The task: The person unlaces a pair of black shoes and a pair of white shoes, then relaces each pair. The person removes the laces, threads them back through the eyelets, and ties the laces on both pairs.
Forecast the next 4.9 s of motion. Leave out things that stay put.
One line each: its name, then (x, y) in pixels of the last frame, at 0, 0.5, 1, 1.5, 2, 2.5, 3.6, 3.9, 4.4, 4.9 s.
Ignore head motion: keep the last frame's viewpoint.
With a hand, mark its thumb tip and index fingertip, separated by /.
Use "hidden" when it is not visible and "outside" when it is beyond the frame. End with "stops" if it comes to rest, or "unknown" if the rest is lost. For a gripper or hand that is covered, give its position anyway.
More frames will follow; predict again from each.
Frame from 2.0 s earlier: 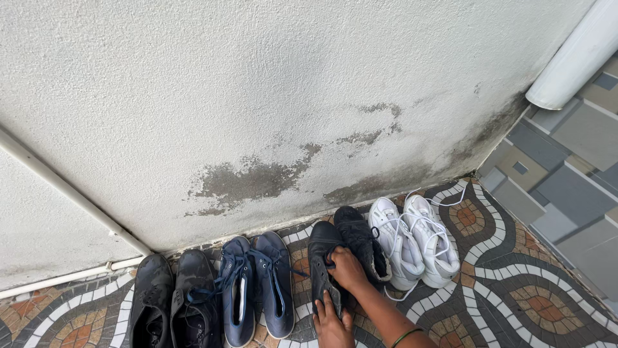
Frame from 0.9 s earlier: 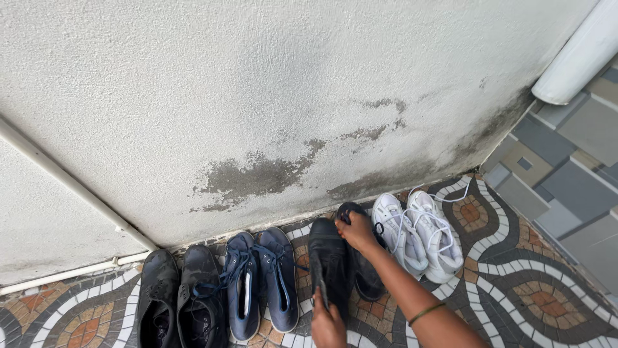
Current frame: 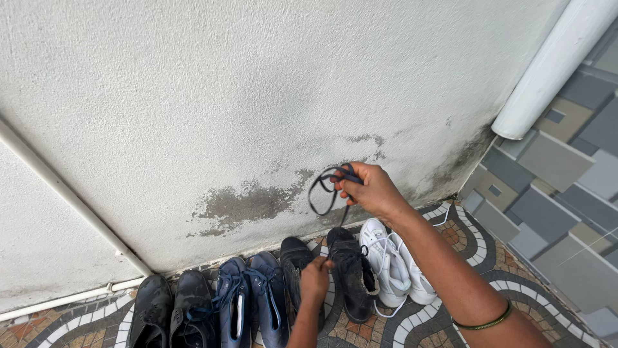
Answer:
black shoe: (299, 271) (305, 285) stops
black shoe: (351, 274) (351, 274) (351, 274) (351, 274) (351, 274) (354, 266) (350, 266) (349, 267) (347, 271) (377, 228)
black shoelace: (330, 188) (314, 218) (295, 242) (292, 262) stops
black shoelace: (351, 259) (351, 259) (351, 259) (351, 259) (351, 259) (351, 259) (358, 261) (358, 257) (387, 217) (386, 226)
left hand: (329, 261)/(329, 261) (311, 221)/(306, 223) (286, 252)/(283, 251) (284, 274)/(283, 271) (318, 281)/(317, 275) (377, 311)/(361, 285) (374, 307)/(359, 288) (372, 305)/(361, 293) (363, 305)/(359, 297) (368, 271)/(367, 261)
right hand: (343, 187)/(336, 185) (313, 233)/(318, 217) (301, 242)/(300, 232) (300, 251)/(295, 236) (345, 252)/(342, 242) (378, 262)/(376, 251) (352, 275)/(354, 268) (352, 261)/(356, 260) (393, 174)/(386, 179) (371, 237)/(373, 229)

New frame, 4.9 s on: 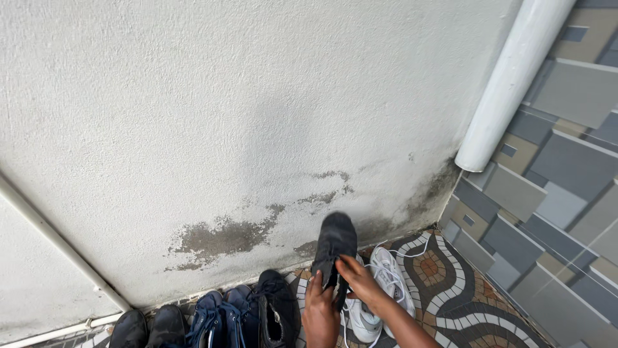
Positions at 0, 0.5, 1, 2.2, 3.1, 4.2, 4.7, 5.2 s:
black shoe: (334, 256) (323, 274) (326, 304) (323, 308) (323, 301) stops
black shoelace: (335, 254) (323, 277) (326, 297) (321, 299) (324, 296) (377, 258) (338, 290) (340, 294)
left hand: (333, 299)/(332, 288) (338, 320)/(336, 302) (341, 325)/(326, 319) (336, 337)/(323, 317) (326, 325)/(320, 306) (321, 327)/(316, 302) (317, 326)/(311, 304) (307, 333)/(307, 310)
right hand: (337, 264)/(342, 255) (327, 291)/(333, 271) (338, 297)/(331, 297) (337, 305)/(327, 303) (335, 305)/(331, 305) (384, 242)/(397, 227) (331, 315)/(330, 304) (319, 307)/(317, 304)

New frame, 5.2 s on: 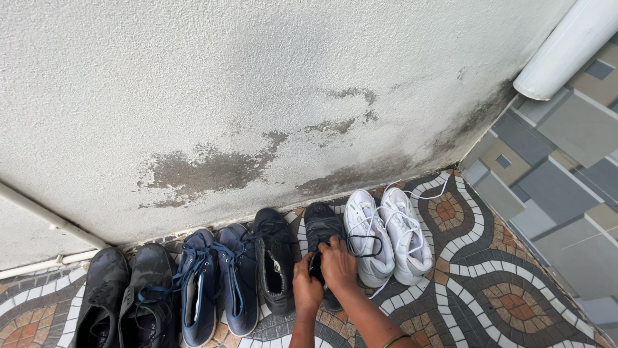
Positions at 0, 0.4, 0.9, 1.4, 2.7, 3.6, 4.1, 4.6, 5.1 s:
black shoelace: (354, 245) (337, 245) (335, 243) (335, 245) (335, 245) (348, 254) (337, 258) (326, 262) (329, 262)
left hand: (309, 278)/(310, 254) (326, 273)/(323, 252) (326, 273)/(322, 251) (327, 276)/(324, 253) (325, 274)/(323, 251) (327, 274)/(325, 253) (337, 276)/(329, 253) (328, 275)/(322, 258) (334, 274)/(326, 256)
right hand: (324, 253)/(322, 248) (340, 259)/(343, 258) (336, 267)/(338, 253) (338, 249)/(340, 247) (346, 248)/(340, 247) (359, 270)/(369, 260) (341, 274)/(342, 274) (357, 250)/(343, 241) (345, 267)/(341, 266)

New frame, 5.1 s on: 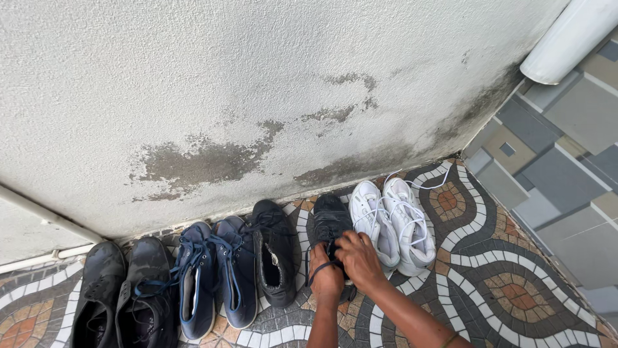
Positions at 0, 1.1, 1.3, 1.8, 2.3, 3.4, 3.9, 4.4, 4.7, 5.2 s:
black shoelace: (327, 251) (343, 242) (328, 253) (339, 241) (320, 241) (336, 235) (337, 236) (337, 236) (335, 235) (328, 233)
left hand: (333, 263)/(325, 245) (337, 250)/(325, 240) (328, 256)/(314, 253) (334, 250)/(329, 246) (307, 256)/(296, 247) (329, 253)/(330, 242) (336, 249)/(335, 247) (336, 249)/(331, 252) (333, 250)/(329, 256) (336, 237)/(341, 245)
right hand: (343, 257)/(340, 256) (330, 250)/(332, 251) (320, 239)/(316, 234) (340, 248)/(334, 240) (326, 250)/(325, 243) (337, 244)/(337, 242) (341, 243)/(341, 241) (336, 236)/(340, 241) (336, 236)/(340, 242) (344, 239)/(345, 243)

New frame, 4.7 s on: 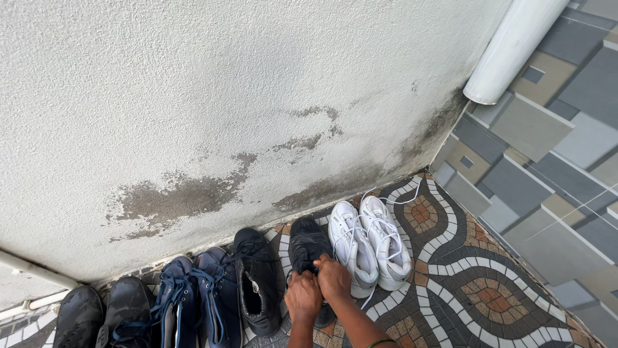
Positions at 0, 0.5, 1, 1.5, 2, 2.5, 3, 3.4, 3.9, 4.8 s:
black shoe: (310, 262) (303, 266) (307, 266) (305, 265) (322, 273) (317, 270) (316, 264) (318, 262) (310, 265) (309, 265)
black shoelace: (306, 260) (300, 259) (304, 253) (304, 253) (304, 253) (304, 253) (304, 253) (310, 265) (306, 267) (301, 272)
left hand: (314, 274)/(311, 281) (316, 261)/(322, 268) (327, 255)/(326, 266) (315, 249)/(320, 262) (298, 239)/(309, 247) (319, 270)/(273, 257) (317, 297)/(303, 280) (314, 302)/(302, 279) (314, 301)/(301, 279) (315, 301)/(303, 284)
right hand: (316, 260)/(322, 266) (324, 263)/(327, 266) (329, 262)/(330, 268) (321, 260)/(327, 263) (352, 253)/(356, 253) (340, 269)/(342, 265) (338, 269)/(334, 278) (331, 286)/(317, 278) (320, 270)/(317, 273) (322, 289)/(318, 279)

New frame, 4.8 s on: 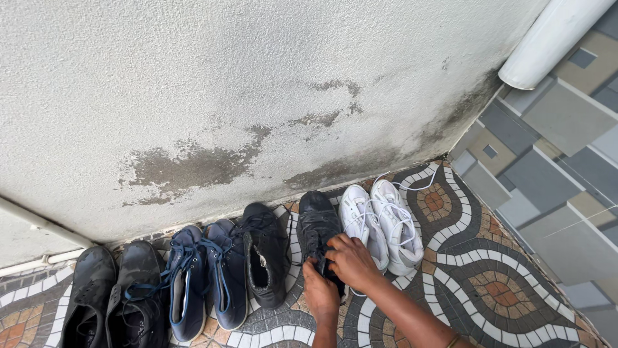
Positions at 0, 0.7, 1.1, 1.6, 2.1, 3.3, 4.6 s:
black shoe: (321, 242) (322, 242) (325, 243) (331, 242) (335, 243) (326, 241) (327, 240)
black shoelace: (322, 246) (357, 244) (323, 243) (325, 242) (336, 237) (325, 239) (324, 244)
left hand: (323, 277)/(312, 259) (321, 278)/(311, 260) (327, 292)/(314, 271) (331, 288)/(319, 268) (329, 286)/(323, 267) (331, 276)/(322, 251) (335, 281)/(326, 265)
right hand: (332, 266)/(328, 256) (362, 228)/(362, 215) (328, 259)/(327, 254) (317, 245)/(326, 256) (341, 207)/(343, 204) (280, 281)/(277, 282) (328, 250)/(332, 250)

